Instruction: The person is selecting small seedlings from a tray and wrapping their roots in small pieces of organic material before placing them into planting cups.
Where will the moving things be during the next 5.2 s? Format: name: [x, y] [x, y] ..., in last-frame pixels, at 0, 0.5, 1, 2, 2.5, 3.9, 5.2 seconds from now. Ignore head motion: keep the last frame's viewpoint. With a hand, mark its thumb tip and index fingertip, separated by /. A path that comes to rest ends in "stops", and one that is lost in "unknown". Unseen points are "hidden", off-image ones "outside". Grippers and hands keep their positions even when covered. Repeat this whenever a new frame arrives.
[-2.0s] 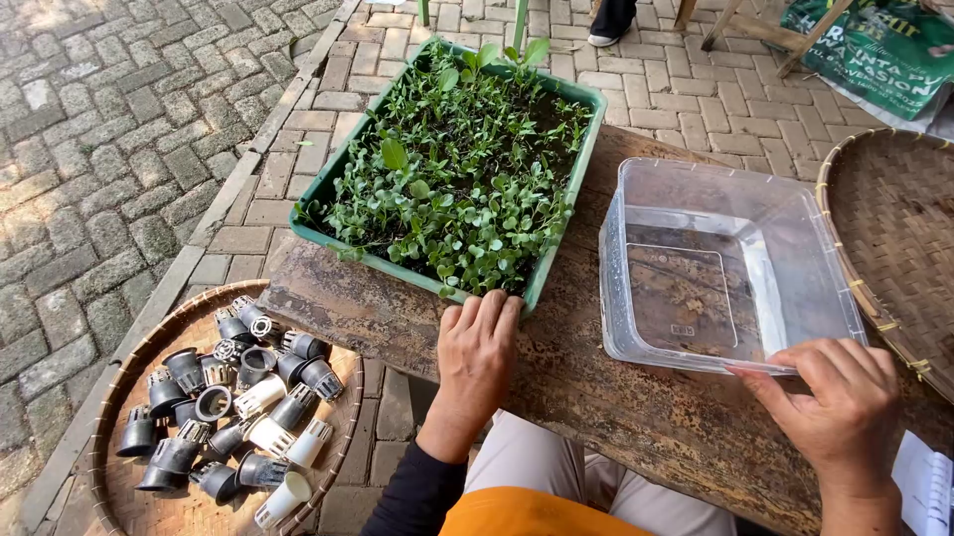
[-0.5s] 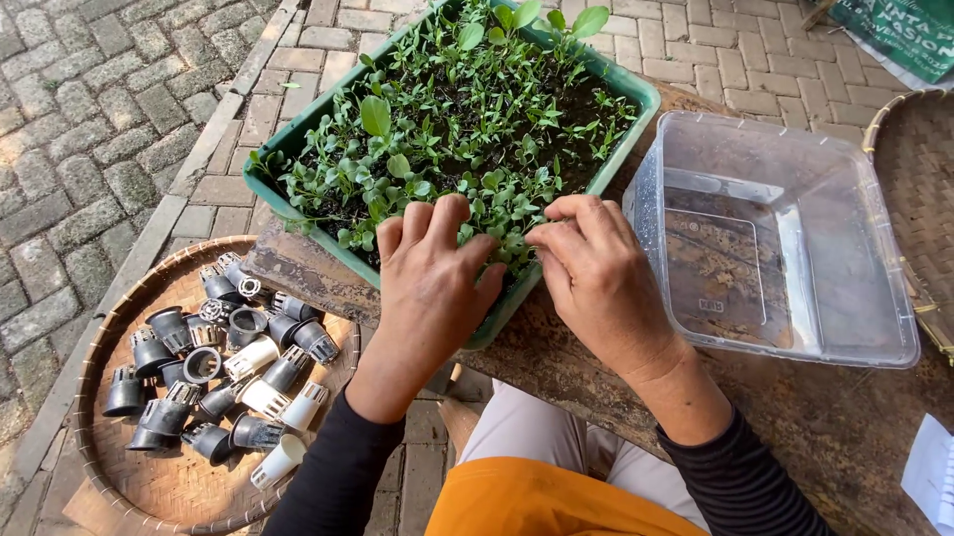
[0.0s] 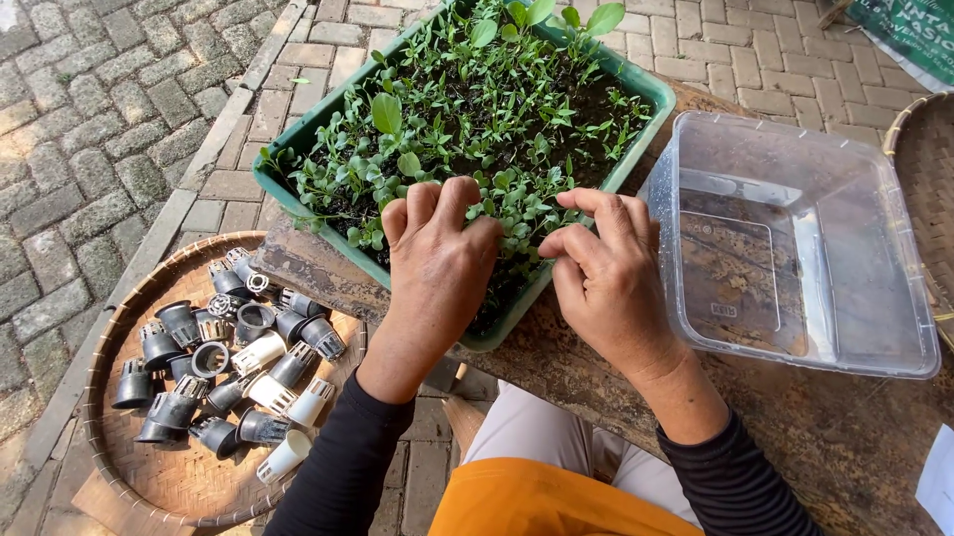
left hand: [488, 241]/[492, 235] [486, 233]/[484, 220] [451, 245]/[448, 221] [470, 270]/[473, 251] [494, 251]/[485, 251] [497, 254]/[489, 245] [478, 235]/[474, 232]
right hand: [564, 251]/[556, 255] [517, 274]/[517, 265] [507, 263]/[516, 258] [519, 249]/[526, 246] [530, 265]/[536, 254] [532, 253]/[546, 246] [538, 229]/[539, 210]

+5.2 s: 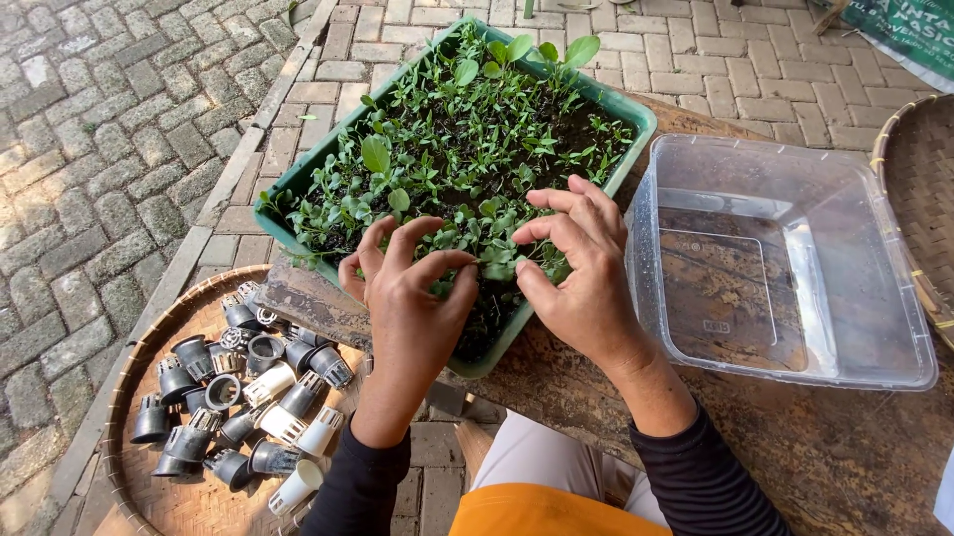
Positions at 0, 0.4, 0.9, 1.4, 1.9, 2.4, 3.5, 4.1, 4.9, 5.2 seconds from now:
left hand: [469, 272]/[466, 269] [463, 251]/[462, 242] [468, 263]/[483, 261] [469, 286]/[474, 267] [466, 312]/[477, 315] [469, 308]/[469, 297] stops
right hand: [527, 262]/[526, 245] [505, 263]/[498, 252] [500, 267]/[491, 245] [507, 286]/[505, 280] [527, 303]/[523, 302] [512, 292]/[511, 286] [501, 294]/[510, 285] [501, 299]/[509, 286] [507, 286]/[519, 280] [507, 286]/[520, 279]

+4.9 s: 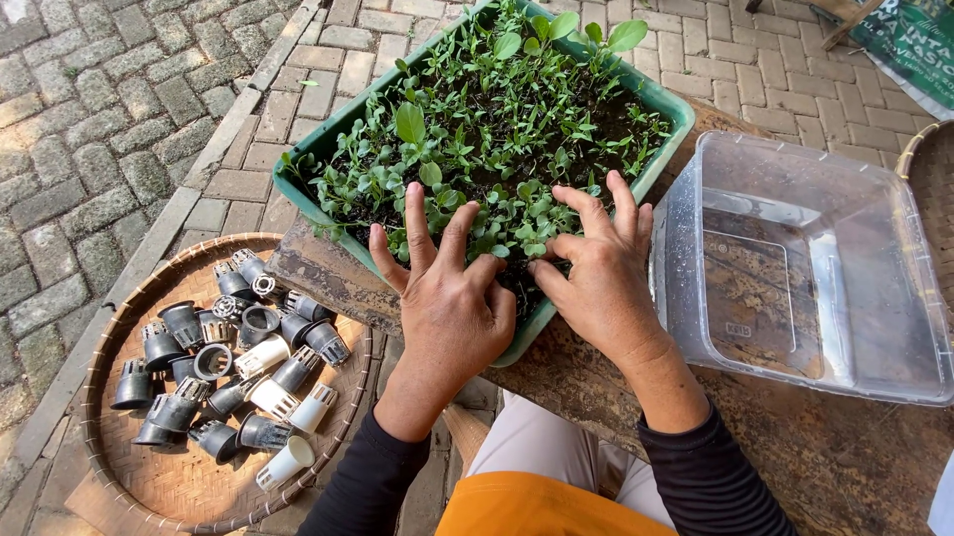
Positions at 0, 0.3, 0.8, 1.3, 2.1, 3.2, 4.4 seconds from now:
small bunch of green seedlings: hidden hidden [540, 246] [542, 242] [548, 218] stops
left hand: [494, 285]/[495, 275] [495, 286]/[496, 274] [512, 275]/[515, 257] [525, 268]/[524, 252] [537, 255]/[532, 243] [520, 237]/[518, 230] [525, 235]/[528, 227]
right hand: [534, 269]/[546, 264] [534, 269]/[547, 264] [539, 265]/[550, 253] [543, 256]/[550, 249] [542, 242]/[547, 234] [560, 244]/[560, 240] [551, 244]/[568, 238]

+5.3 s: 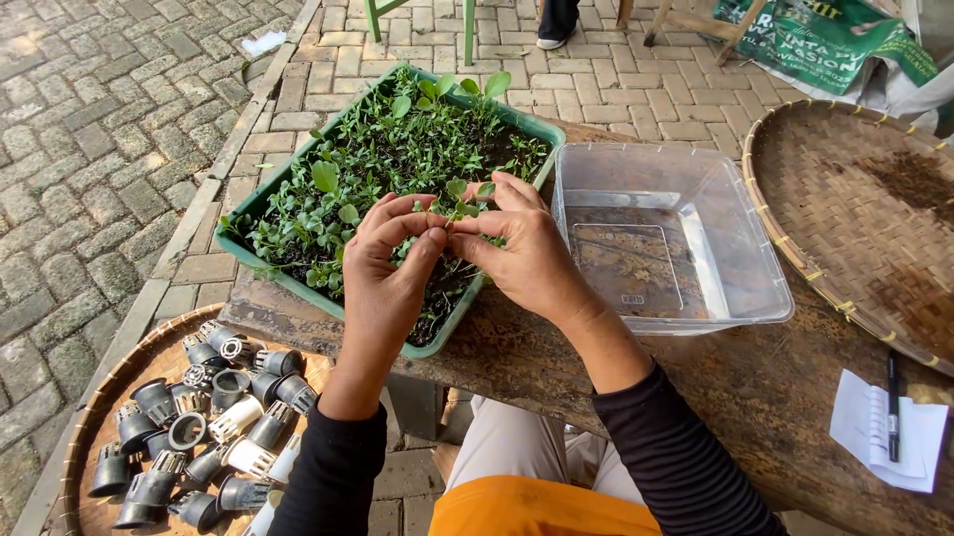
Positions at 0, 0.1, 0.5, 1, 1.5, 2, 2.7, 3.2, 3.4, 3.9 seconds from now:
small bunch of green seedlings: [452, 211] [451, 210] [474, 224] [612, 190] [636, 212] [639, 227] [639, 223] [640, 218] [642, 212] [646, 202]
left hand: [439, 230]/[442, 221] [439, 229]/[441, 221] [460, 241]/[457, 231] [611, 225]/[601, 203] [635, 250]/[630, 227] [617, 252]/[626, 238] [616, 235]/[616, 227] [620, 227]/[622, 223] [628, 230]/[623, 217] [621, 232]/[629, 216]
right hand: [454, 243]/[453, 222] [450, 248]/[451, 227] [480, 245]/[490, 245] [630, 209]/[640, 201] [650, 234]/[663, 238] [644, 245]/[659, 241] [644, 246]/[666, 244] [647, 244]/[650, 241] [644, 242]/[646, 233] [647, 236]/[647, 212]

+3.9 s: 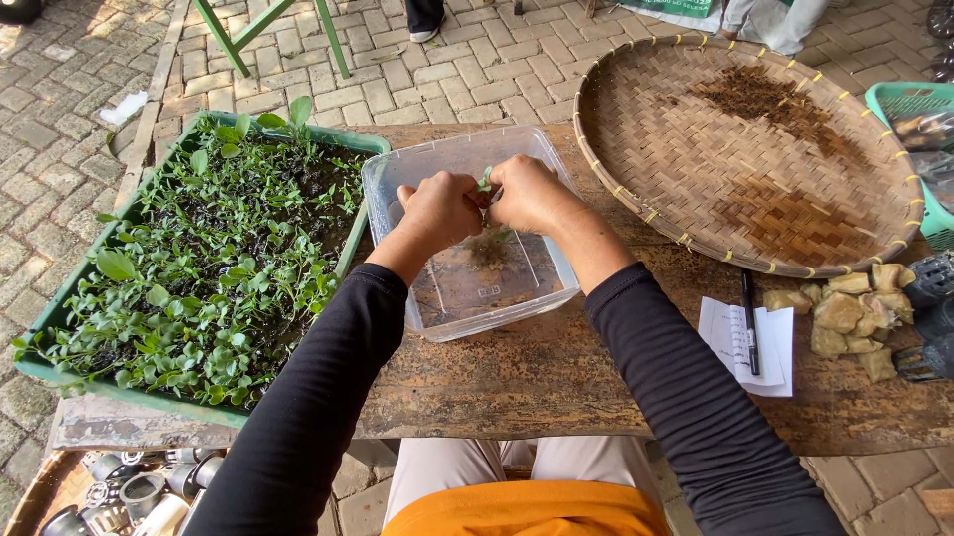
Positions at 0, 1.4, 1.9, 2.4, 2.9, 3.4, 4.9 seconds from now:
small bunch of green seedlings: [486, 191] [487, 230] [484, 239] [484, 243] [485, 243] [493, 237] [474, 187]
left hand: [475, 224]/[478, 207] [454, 222]/[475, 219] [457, 233]/[474, 231] [460, 235]/[465, 240] [476, 230]/[471, 225] [469, 235]/[491, 212] [484, 203]/[469, 197]
right hand: [493, 224]/[490, 200] [506, 199]/[492, 201] [516, 234]/[504, 234] [498, 268]/[482, 228] [497, 249]/[488, 229] [505, 235]/[495, 222] [503, 224]/[492, 203]

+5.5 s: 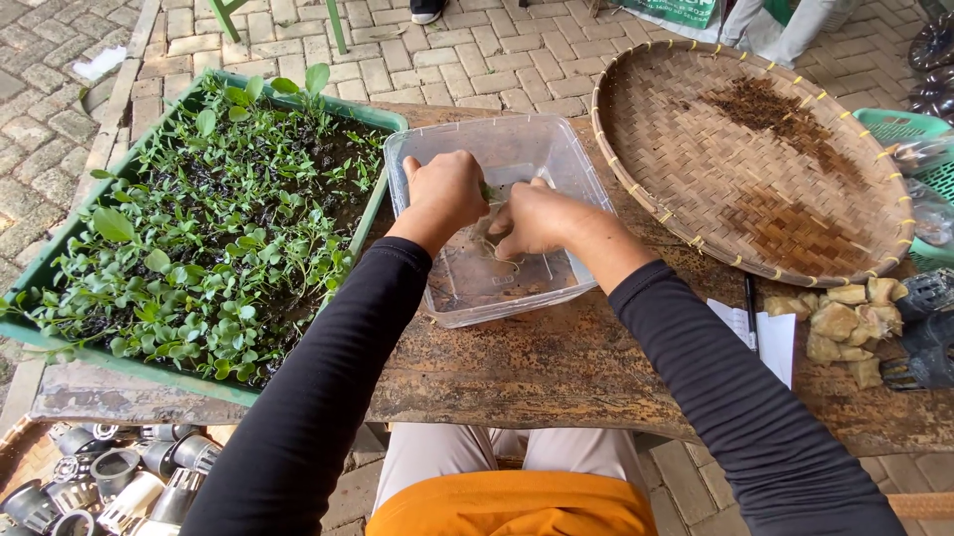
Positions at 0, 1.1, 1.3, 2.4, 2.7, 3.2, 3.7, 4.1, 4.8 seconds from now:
small bunch of green seedlings: [487, 194] [484, 176] [485, 178] [481, 175] [484, 165] [501, 165] [504, 150] [480, 137] [471, 138]
left hand: [478, 214]/[475, 201] [486, 190]/[473, 184] [484, 193]/[473, 188] [469, 180]/[467, 184] [483, 178]/[476, 176] [511, 186]/[499, 178] [492, 167]/[496, 162] [463, 151]/[473, 144] [449, 156]/[452, 116]
right hand: [504, 257]/[496, 232] [490, 249]/[495, 240] [507, 247]/[510, 240] [557, 217]/[549, 214] [553, 199]/[545, 203] [522, 184]/[522, 176] [515, 140]/[511, 134] [492, 172]/[515, 180] [492, 162]/[496, 164]

